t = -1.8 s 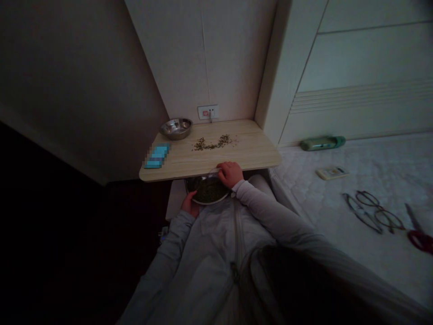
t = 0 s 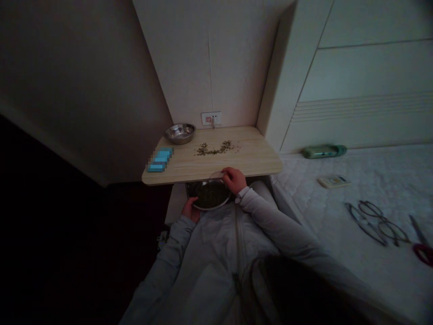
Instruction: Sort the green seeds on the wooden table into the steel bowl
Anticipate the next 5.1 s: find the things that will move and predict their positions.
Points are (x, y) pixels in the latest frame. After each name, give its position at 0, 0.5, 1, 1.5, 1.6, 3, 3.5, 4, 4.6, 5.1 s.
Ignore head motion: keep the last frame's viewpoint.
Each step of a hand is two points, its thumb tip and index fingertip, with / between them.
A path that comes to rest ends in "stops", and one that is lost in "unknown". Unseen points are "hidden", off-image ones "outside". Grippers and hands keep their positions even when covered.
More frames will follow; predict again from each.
steel bowl of green seeds: (210, 193) (214, 194) (215, 196) (219, 201) (219, 202) (218, 201) (219, 200) (217, 197) stops
clear plastic protractor: (217, 175) (220, 169) (238, 168) (248, 175) (246, 175) (245, 167) (222, 150) (218, 156) stops
left hand: (199, 198)/(203, 192) (202, 201)/(204, 194) (202, 204)/(207, 195) (203, 205)/(206, 200) (203, 205)/(205, 201) (207, 211)/(210, 205) (206, 209)/(211, 200) (205, 206)/(210, 196) stops
right hand: (225, 175)/(221, 173) (228, 168)/(225, 167) (240, 168)/(242, 163) (253, 184)/(254, 179) (252, 185)/(253, 182) (250, 176)/(248, 171) (225, 153)/(222, 151) (223, 159)/(219, 156) (225, 161)/(221, 158) (227, 157)/(223, 155)

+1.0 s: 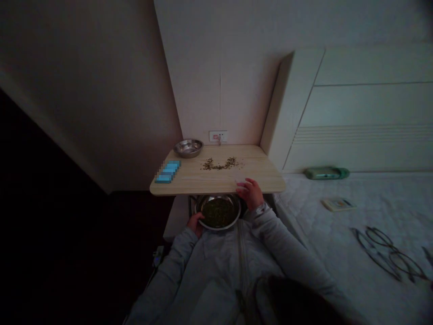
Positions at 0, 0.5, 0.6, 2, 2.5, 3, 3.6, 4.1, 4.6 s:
clear plastic protractor: (243, 185) (252, 192) (250, 192) (250, 184) (228, 167) (223, 172) (222, 173) (224, 171) (218, 178)
left hand: (206, 219)/(211, 210) (207, 219)/(210, 215) (207, 219)/(209, 216) (211, 225)/(214, 219) (210, 224)/(215, 215) (209, 220)/(214, 210) (208, 220)/(212, 212) (208, 220)/(211, 211) (208, 218)/(208, 209)
right hand: (245, 185)/(247, 180) (257, 201)/(258, 197) (256, 203)/(257, 199) (254, 193)/(252, 189) (231, 169)/(228, 167) (229, 175)/(225, 172) (230, 177)/(226, 173) (232, 173)/(229, 171) (225, 178)/(222, 177)

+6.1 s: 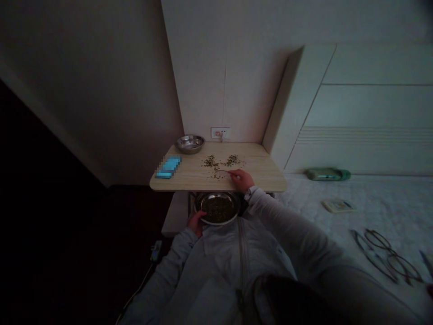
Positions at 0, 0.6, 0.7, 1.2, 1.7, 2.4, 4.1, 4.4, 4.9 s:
steel bowl of green seeds: (218, 207) (218, 207) (218, 207) (223, 210) (222, 207) (216, 206) (207, 203) (207, 204) hidden
clear plastic protractor: (224, 172) (227, 175) (226, 177) (235, 182) (230, 177) (223, 187) (211, 169) (208, 171) (206, 180)
left hand: (207, 215)/(209, 210) (207, 214)/(210, 209) (207, 215)/(210, 209) (212, 215)/(216, 209) (212, 215)/(216, 208) (206, 214)/(209, 207) (203, 212)/(200, 202) (202, 212)/(195, 201) unknown
right hand: (231, 176)/(227, 173) (235, 179)/(230, 176) (235, 181)/(230, 178) (243, 186)/(238, 182) (238, 182)/(233, 178) (231, 192)/(227, 188) (217, 171)/(214, 167) (215, 172)/(212, 168) (215, 182)/(210, 179)

